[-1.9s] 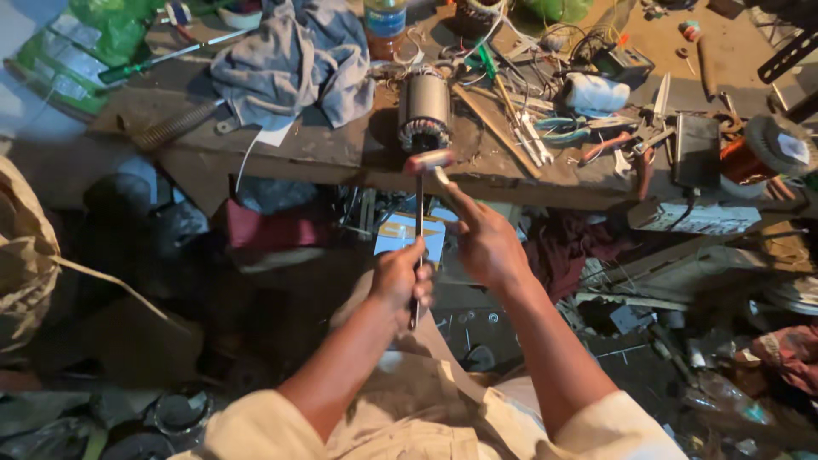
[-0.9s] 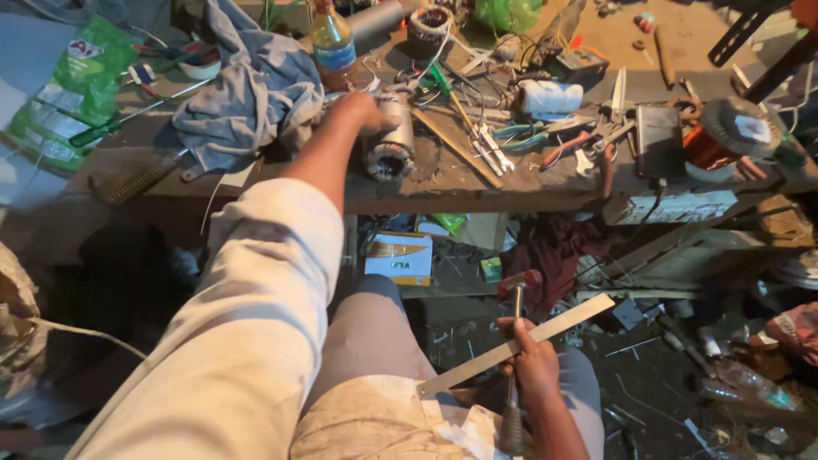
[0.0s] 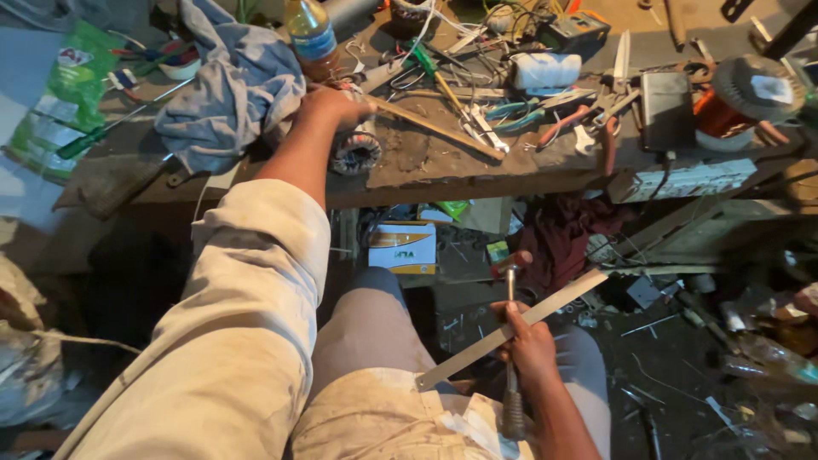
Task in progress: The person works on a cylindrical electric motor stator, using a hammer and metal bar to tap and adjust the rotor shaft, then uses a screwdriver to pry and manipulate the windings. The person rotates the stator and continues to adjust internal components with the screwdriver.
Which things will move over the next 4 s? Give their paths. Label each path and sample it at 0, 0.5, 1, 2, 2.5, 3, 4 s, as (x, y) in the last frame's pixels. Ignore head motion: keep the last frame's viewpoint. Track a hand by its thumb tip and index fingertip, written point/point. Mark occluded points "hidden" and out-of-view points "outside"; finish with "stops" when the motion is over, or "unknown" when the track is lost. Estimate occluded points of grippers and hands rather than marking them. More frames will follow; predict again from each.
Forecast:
cylindrical motor stator: (354, 132) (351, 112) stops
small red-tipped hammer: (513, 339) (506, 309) (487, 285) (479, 291) (443, 218) (440, 228) (468, 218)
flat metal bar: (514, 330) (507, 301) (396, 265) (385, 241) (389, 241) (381, 248) (399, 216)
left hand: (374, 112)/(326, 94) (442, 246)/(426, 219) (399, 270)/(404, 285) (383, 230)/(393, 243) (382, 230)/(391, 243) (378, 239)/(388, 253) (391, 205)/(400, 216)
right hand: (511, 304)/(493, 311) (500, 274)/(481, 280) (467, 258)/(479, 227) (452, 272)/(464, 239) (434, 225)/(423, 173) (435, 237)/(418, 191) (463, 222)/(459, 181)

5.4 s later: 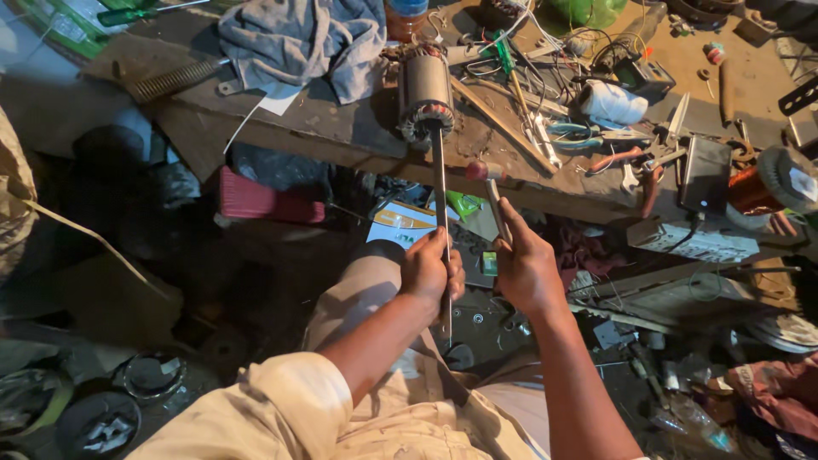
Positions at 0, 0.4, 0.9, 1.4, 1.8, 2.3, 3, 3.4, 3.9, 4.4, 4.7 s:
small red-tipped hammer: (506, 240) (505, 234) (510, 253) (500, 299) (493, 294) (504, 292) (510, 267) (511, 267) (494, 165) (484, 190) (528, 285)
flat metal bar: (442, 234) (442, 220) (447, 263) (449, 237) (450, 226) (448, 208) (455, 211) (454, 210) (454, 212) (448, 229) (468, 280)
left hand: (439, 228)/(447, 244) (438, 208)/(445, 225) (447, 263)/(455, 283) (448, 244)/(458, 261) (448, 230)/(464, 240) (444, 201)/(461, 217) (453, 204)/(462, 218) (451, 203)/(461, 216) (451, 208)/(459, 219) (445, 234)/(455, 247) (464, 283)/(470, 304)
right hand: (500, 245)/(506, 205) (500, 240)/(503, 197) (500, 259)/(507, 220) (499, 312)/(499, 263) (492, 307)/(487, 262) (501, 305)/(496, 259) (508, 279)/(504, 228) (507, 274)/(504, 228) (486, 191)/(481, 135) (490, 211)/(480, 163) (520, 273)/(540, 236)

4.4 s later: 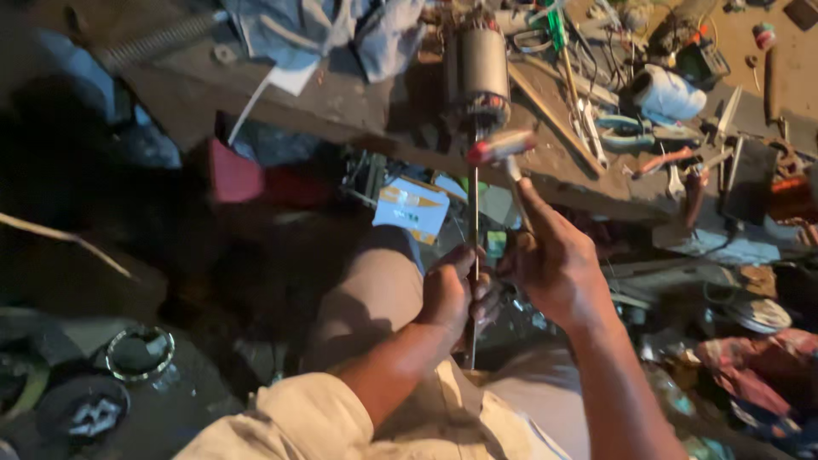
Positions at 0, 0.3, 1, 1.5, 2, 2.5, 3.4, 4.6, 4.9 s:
small red-tipped hammer: (528, 217) (557, 321) (543, 356) (546, 350) (570, 209) (536, 228) (597, 225) (572, 259) (592, 236)
flat metal bar: (474, 249) (489, 307) (474, 258) (475, 235) (475, 231) (476, 248) (482, 231) (487, 235) (486, 228)
left hand: (470, 253)/(480, 271) (485, 310)/(489, 333) (476, 259)/(481, 281) (476, 221)/(483, 243) (473, 219)/(483, 240) (472, 234)/(481, 265) (480, 216)/(488, 240) (485, 228)/(493, 250) (479, 207)/(490, 234)
right hand: (531, 241)/(529, 186) (550, 307)/(575, 265) (533, 341)/(556, 302) (536, 334)/(558, 293) (538, 234)/(548, 171) (530, 239)/(528, 186) (584, 232)/(609, 174) (564, 265)/(576, 215) (586, 239)/(598, 183)

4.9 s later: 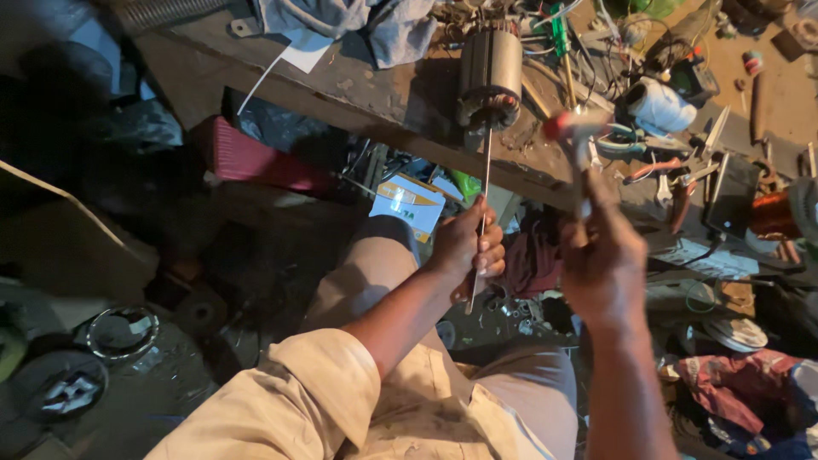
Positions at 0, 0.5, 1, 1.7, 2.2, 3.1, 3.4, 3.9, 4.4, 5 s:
cylindrical motor stator: (491, 74) (491, 74) (491, 74) (491, 74) (491, 74) (469, 75) (468, 75) (465, 75) (466, 74) (511, 75)
small red-tipped hammer: (583, 220) (535, 182) (576, 261) (492, 387) (493, 360) (485, 362) (481, 362) (479, 362) (477, 363) (580, 336)
flat metal bar: (483, 215) (477, 194) (485, 260) (464, 330) (501, 356) (480, 360) (477, 361) (475, 361) (472, 359) (611, 326)
left hand: (478, 195)/(486, 220) (479, 179)/(484, 208) (483, 257)/(487, 283) (464, 321)/(459, 339) (496, 371)/(477, 381) (485, 72)/outside (484, 73)/outside (484, 74)/outside (486, 75)/outside (555, 355)/(533, 311)
right hand: (578, 224)/(592, 170) (523, 227)/(519, 163) (563, 265)/(582, 217) (489, 344)/(484, 331) (500, 332)/(482, 328) (485, 331)/(472, 317) (484, 333)/(472, 319) (481, 331)/(469, 317) (479, 329)/(466, 317) (579, 304)/(573, 280)

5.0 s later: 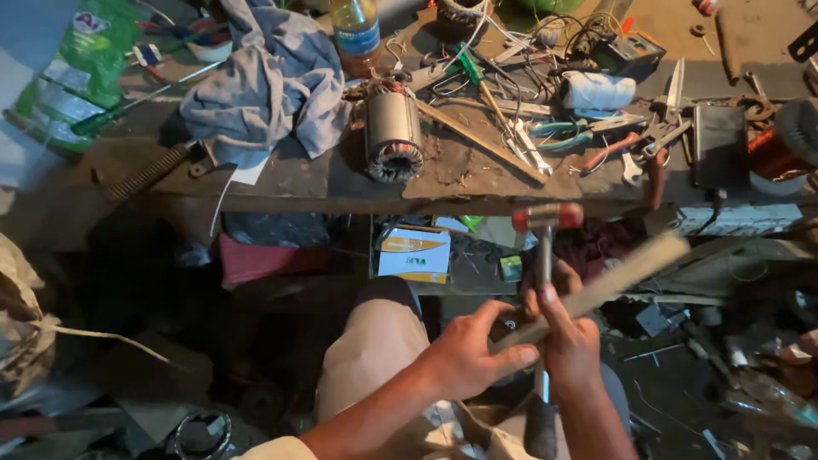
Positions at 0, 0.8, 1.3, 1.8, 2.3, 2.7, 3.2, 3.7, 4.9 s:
small red-tipped hammer: (543, 326) (508, 356) (481, 367) (508, 359) (497, 289) (436, 116) (424, 119) stops
flat metal bar: (569, 307) (433, 233) (477, 219) (425, 260) (497, 273) (443, 105) (464, 128) (456, 136) (456, 136)
left hand: (525, 351)/(509, 314) (445, 249)/(458, 259) (485, 290)/(463, 266) (440, 287)/(445, 277) (495, 339)/(489, 346) (458, 151)/(441, 145) (524, 190)/(484, 147) (522, 331)/(509, 291) (442, 302)/(479, 322)
right hand: (550, 292)/(548, 269) (504, 341)/(497, 293) (465, 364)/(466, 313) (500, 349)/(507, 298) (526, 286)/(541, 249) (487, 362)/(497, 337) (496, 342)/(494, 333) (558, 296)/(515, 264) (541, 324)/(542, 321)

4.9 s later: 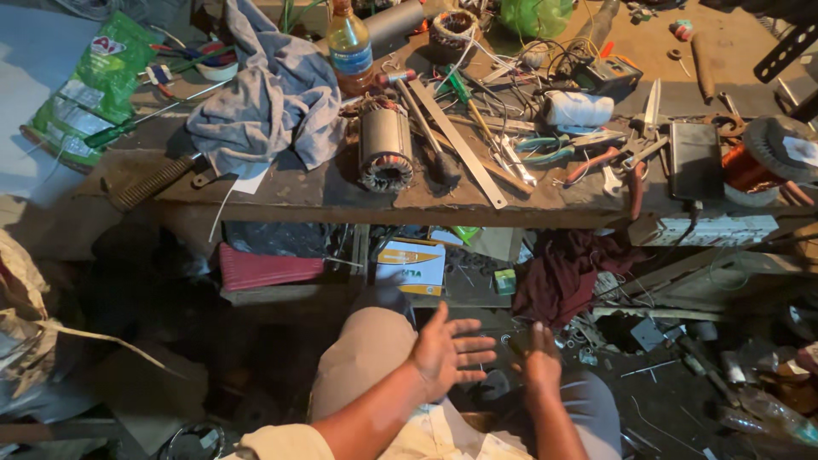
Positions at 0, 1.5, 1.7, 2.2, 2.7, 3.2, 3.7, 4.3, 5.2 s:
green-handled screwdriver with yellow shaft: (470, 105) (470, 105) (470, 105) (470, 105) (456, 103) (471, 75) (508, 144) (453, 192) (441, 206)
left hand: (442, 304)/(478, 324) (414, 140)/(395, 134) (411, 103)/(372, 62) (409, 128)/(376, 71) (401, 128)/(371, 88) (399, 127)/(365, 82) (398, 122)/(361, 83) (395, 122)/(359, 85) (394, 126)/(361, 92)
right hand: (538, 327)/(540, 325) (482, 349)/(482, 346) (480, 348)/(480, 345) (479, 278)/(477, 271) (465, 126)/(480, 119) (471, 100)/(478, 101) (473, 144)/(474, 145) (421, 189)/(423, 185) (414, 203)/(416, 194)

